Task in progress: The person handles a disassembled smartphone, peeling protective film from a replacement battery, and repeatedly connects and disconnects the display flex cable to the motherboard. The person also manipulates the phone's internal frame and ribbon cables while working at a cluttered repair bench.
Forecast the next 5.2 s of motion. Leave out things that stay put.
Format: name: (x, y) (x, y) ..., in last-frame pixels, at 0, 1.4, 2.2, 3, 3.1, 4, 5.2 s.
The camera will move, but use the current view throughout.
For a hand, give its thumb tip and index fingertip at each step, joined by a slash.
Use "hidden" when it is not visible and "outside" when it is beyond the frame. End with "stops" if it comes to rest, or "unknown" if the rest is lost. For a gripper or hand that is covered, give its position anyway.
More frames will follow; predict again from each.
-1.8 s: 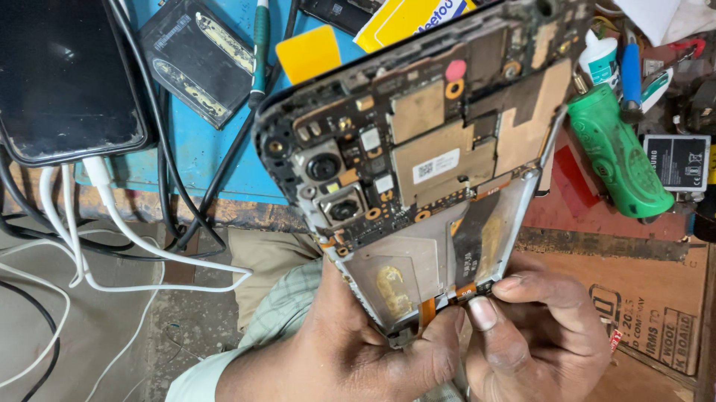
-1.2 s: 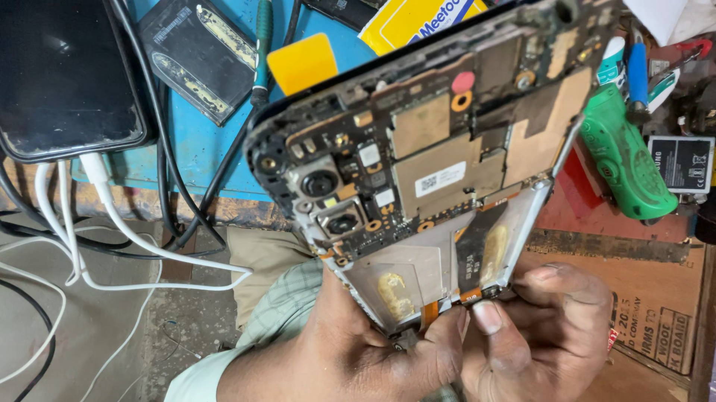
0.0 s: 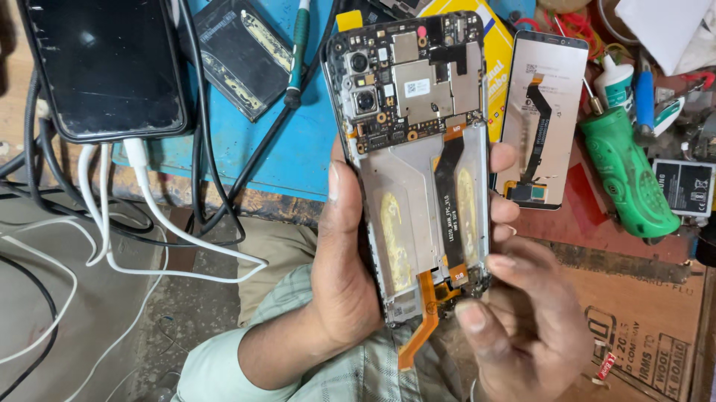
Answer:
disassembled smartphone: (416, 168) (405, 172) (401, 169) (438, 183) (436, 181) (423, 176) (459, 205)
left hand: (324, 163)/(452, 117) (307, 156)/(449, 148) (306, 145)/(450, 137) (362, 139)/(456, 125) (358, 142)/(443, 123) (355, 128)/(431, 94) (392, 184)/(444, 126)
right hand: (474, 301)/(504, 258) (433, 294)/(440, 303) (429, 303)/(449, 292) (440, 291)/(452, 259) (440, 284)/(452, 267) (487, 281)/(498, 253) (468, 188)/(529, 82)

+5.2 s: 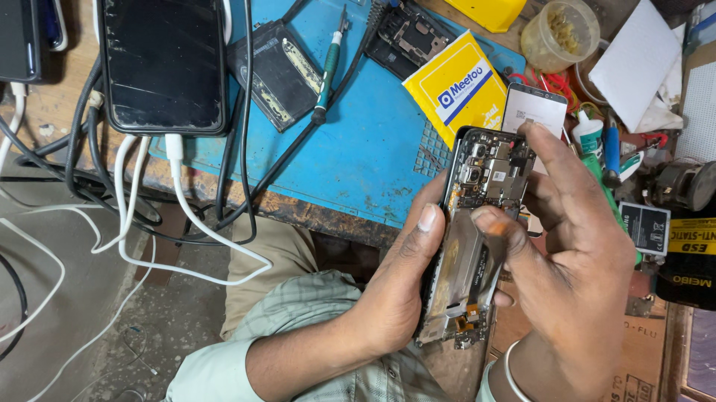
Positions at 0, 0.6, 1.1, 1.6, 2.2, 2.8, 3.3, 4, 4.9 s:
disassembled smartphone: (475, 232) (455, 228) (447, 220) (462, 216) (464, 222) (442, 223) (387, 199) (320, 259) (389, 206)
left hand: (426, 207)/(464, 165) (417, 205)/(450, 163) (401, 193)/(461, 167) (405, 182)/(491, 168) (404, 194)/(492, 168) (386, 191)/(476, 169) (320, 187)/(423, 159) (206, 280)/(344, 176) (322, 200)/(423, 152)
right hand: (483, 218)/(538, 138) (586, 252)/(675, 159) (618, 273)/(685, 195) (527, 237)/(571, 156) (528, 240)/(559, 165) (634, 321)/(634, 241) (529, 340)/(511, 260) (542, 303)/(507, 279) (606, 334)/(609, 325)

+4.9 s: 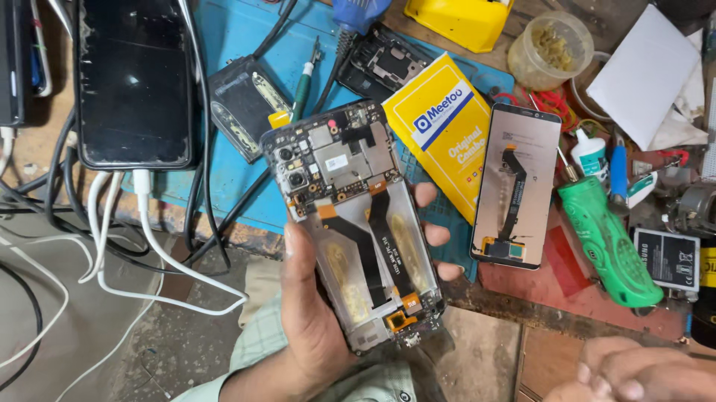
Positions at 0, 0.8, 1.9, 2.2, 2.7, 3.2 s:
disassembled smartphone: (356, 229) (380, 193) (475, 251) (476, 249) (465, 227) (471, 234)
left hand: (281, 225)/(395, 172) (297, 170)/(408, 147) (209, 309)/(189, 163) (247, 276)/(226, 141) (403, 59)/(335, 4) (407, 73)/(333, 8)
right hand: (626, 367)/(629, 357) (410, 304)/(459, 219) (468, 311)/(480, 256) (461, 314)/(474, 251) (462, 319)/(474, 263) (467, 326)/(477, 268)

